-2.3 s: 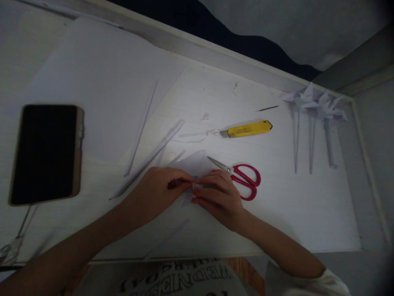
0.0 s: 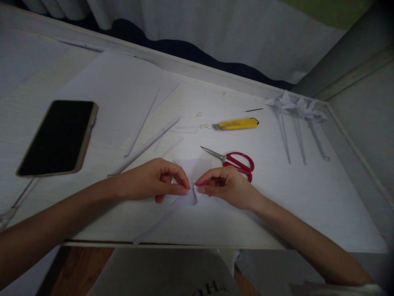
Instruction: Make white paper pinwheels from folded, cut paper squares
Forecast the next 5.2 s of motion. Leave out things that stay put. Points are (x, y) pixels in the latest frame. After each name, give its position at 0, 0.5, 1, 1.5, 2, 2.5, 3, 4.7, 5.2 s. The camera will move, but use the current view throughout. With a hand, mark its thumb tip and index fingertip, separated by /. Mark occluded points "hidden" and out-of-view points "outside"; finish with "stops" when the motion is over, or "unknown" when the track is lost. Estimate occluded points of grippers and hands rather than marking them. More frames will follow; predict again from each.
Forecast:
left hand: (187, 192)/(189, 193) (191, 209)/(192, 201) (192, 208)/(191, 199) (193, 206)/(191, 199) (194, 207)/(190, 191) (194, 206)/(193, 187) (194, 204)/(192, 189) (190, 201)/(191, 191) (192, 202)/(189, 195)

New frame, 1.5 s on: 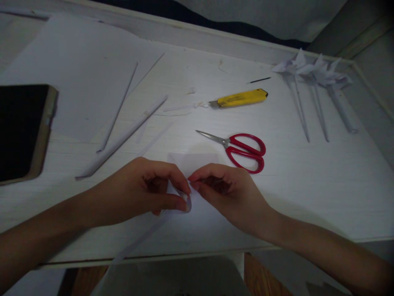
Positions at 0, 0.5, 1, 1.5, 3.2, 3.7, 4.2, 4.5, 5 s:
partly folded white paper pinwheel: (189, 182) (190, 182) (190, 181) (190, 181) (192, 176) stops
left hand: (188, 209)/(186, 198) (190, 210)/(184, 188) (189, 208)/(188, 183) (190, 206)/(188, 185) (185, 202)/(186, 188) (188, 204)/(183, 193) stops

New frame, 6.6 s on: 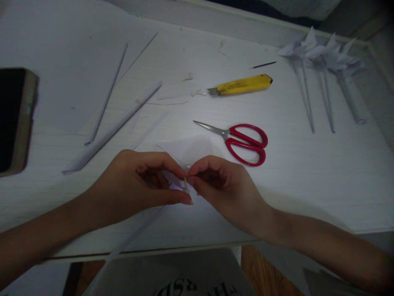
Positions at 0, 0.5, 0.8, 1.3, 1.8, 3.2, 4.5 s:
left hand: (188, 201)/(183, 180) (189, 201)/(183, 181) (186, 202)/(183, 182) (188, 200)/(184, 179) (190, 201)/(183, 180) (186, 188)/(183, 175) (186, 194)/(185, 185)
right hand: (192, 182)/(188, 178) (193, 181)/(189, 179) (193, 181)/(189, 179) (191, 181)/(188, 178) (193, 182)/(189, 179) (192, 182)/(187, 177) (215, 154)/(222, 141)

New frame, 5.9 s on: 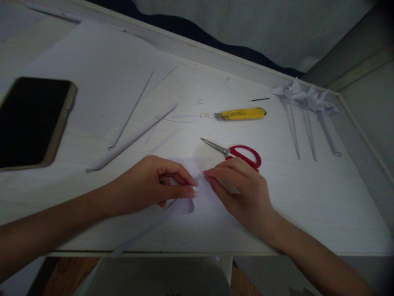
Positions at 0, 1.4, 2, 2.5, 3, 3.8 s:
partly folded white paper pinwheel: (196, 185) (195, 197) stops
left hand: (194, 195)/(194, 191) (194, 207)/(191, 200) (193, 210)/(193, 203) (193, 208)/(192, 201) (193, 208)/(191, 201) (196, 207)/(188, 188)
right hand: (214, 179)/(205, 173) (203, 193)/(200, 191) (204, 191)/(194, 187) (205, 190)/(193, 188) (207, 189)/(195, 185) (207, 193)/(198, 188)

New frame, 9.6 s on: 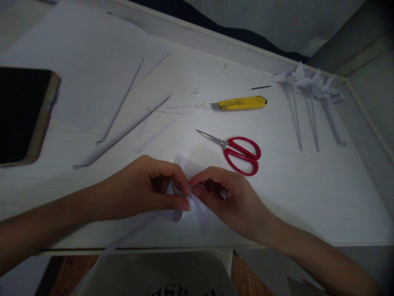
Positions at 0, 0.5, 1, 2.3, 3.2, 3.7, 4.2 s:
left hand: (189, 207)/(185, 198) (190, 209)/(184, 197) (191, 210)/(185, 185) (191, 206)/(188, 191) (191, 209)/(188, 193) (191, 209)/(188, 192) (191, 209)/(188, 187)

